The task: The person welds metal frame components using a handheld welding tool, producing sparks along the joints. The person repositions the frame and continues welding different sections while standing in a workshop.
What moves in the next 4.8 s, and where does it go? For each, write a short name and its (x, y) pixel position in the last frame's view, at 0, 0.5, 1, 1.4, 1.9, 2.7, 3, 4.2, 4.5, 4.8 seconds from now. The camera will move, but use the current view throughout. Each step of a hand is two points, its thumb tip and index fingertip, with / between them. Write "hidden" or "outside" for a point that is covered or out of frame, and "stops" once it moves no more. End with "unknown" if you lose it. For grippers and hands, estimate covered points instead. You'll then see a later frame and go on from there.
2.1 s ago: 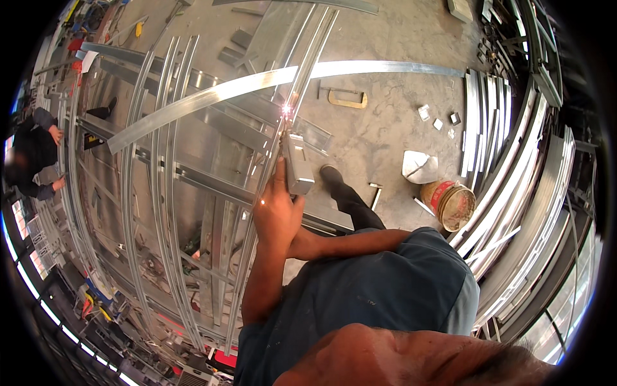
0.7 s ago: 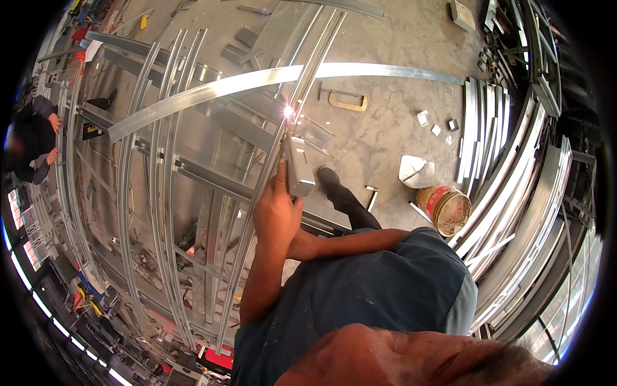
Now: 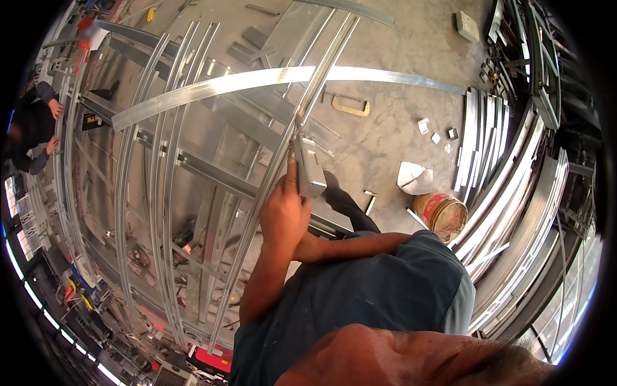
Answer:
silver handheld welding gun: (308, 168) (310, 165) (308, 167) (312, 166) (308, 164) (246, 277) (250, 335) (250, 351) (244, 345) (244, 334)
long galvanized metal rail: (267, 185) (267, 185) (267, 185) (267, 185) (267, 185) (267, 185) (267, 185) (212, 286) (194, 279) (189, 291)
left hand: (306, 198)/(290, 159) (307, 197)/(290, 157) (308, 194)/(293, 158) (310, 196)/(293, 157) (308, 196)/(289, 157) (269, 298)/(246, 291) (269, 340)/(259, 340) (263, 353)/(249, 354) (255, 347)/(241, 347) (256, 339)/(242, 338)
right hand: (275, 261)/(264, 238) (280, 260)/(270, 238) (282, 253)/(273, 232) (278, 257)/(268, 235) (280, 260)/(268, 236) (297, 326)/(286, 316) (278, 315)/(270, 306) (215, 282)/(213, 277) (199, 273)/(198, 270) (201, 289)/(201, 283)

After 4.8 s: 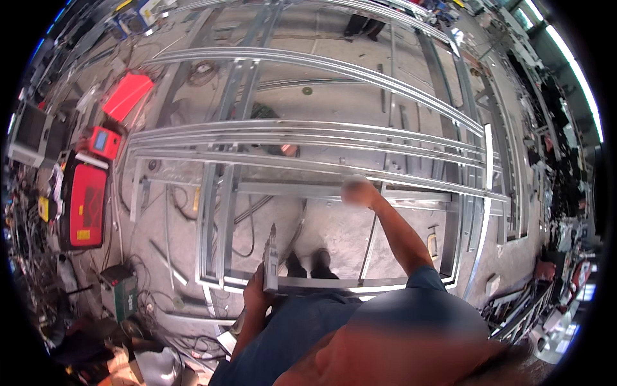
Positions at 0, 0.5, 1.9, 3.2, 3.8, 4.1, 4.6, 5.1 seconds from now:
silver handheld welding gun: (271, 263) (273, 265) (272, 259) (241, 319) (260, 300) (276, 292) (308, 287) (393, 281)
long galvanized metal rail: (323, 168) (353, 143) stops
long galvanized metal rail: (333, 66) (327, 69) (272, 73) (293, 221) (309, 229) (319, 232) (330, 230) (345, 232)
left hand: (271, 284)/(261, 264) (277, 288)/(261, 264) (279, 282)/(260, 262) (247, 333)/(234, 316) (266, 315)/(253, 297) (276, 311)/(267, 288) (304, 304)/(304, 285) (388, 303)/(389, 281)
right hand: (345, 188)/(344, 186) (342, 81)/(343, 64) (280, 71)/(275, 65) (341, 251)/(337, 243) (340, 252)/(339, 244) (366, 263)/(378, 249) (393, 256)/(396, 252) (382, 265)/(391, 244)

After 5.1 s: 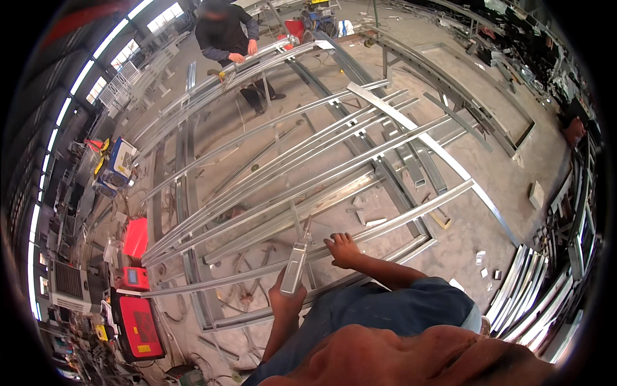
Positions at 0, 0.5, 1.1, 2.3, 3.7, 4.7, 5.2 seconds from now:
silver handheld welding gun: (294, 266) (335, 249) (383, 217) (462, 191) stops
long galvanized metal rail: (318, 254) (431, 219) stops
left hand: (302, 288)/(292, 269) (338, 274)/(328, 248) (387, 246)/(375, 228) (453, 201)/(461, 180) stops
right hand: (333, 263)/(326, 240) (318, 309)/(308, 298) (359, 284)/(348, 274) (406, 257)/(407, 268) stops

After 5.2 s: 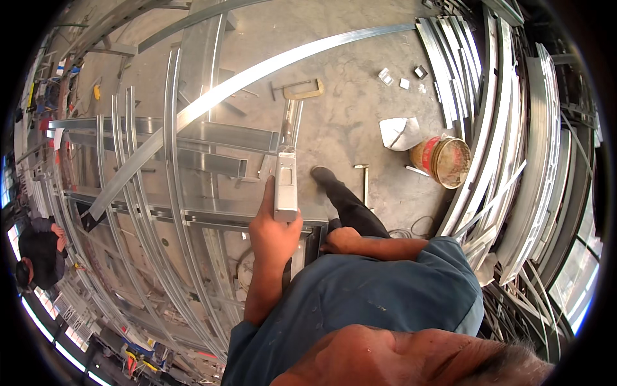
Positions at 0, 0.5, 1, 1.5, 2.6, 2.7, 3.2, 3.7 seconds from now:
silver handheld welding gun: (286, 181) (299, 180) (292, 182) (306, 180) (289, 182) (290, 182) (311, 183) (293, 191)
left hand: (295, 210)/(270, 178) (304, 211)/(280, 174) (298, 213)/(273, 178) (310, 210)/(287, 174) (296, 213)/(273, 179) (298, 213)/(273, 179) (312, 213)/(294, 176) (300, 218)/(275, 185)

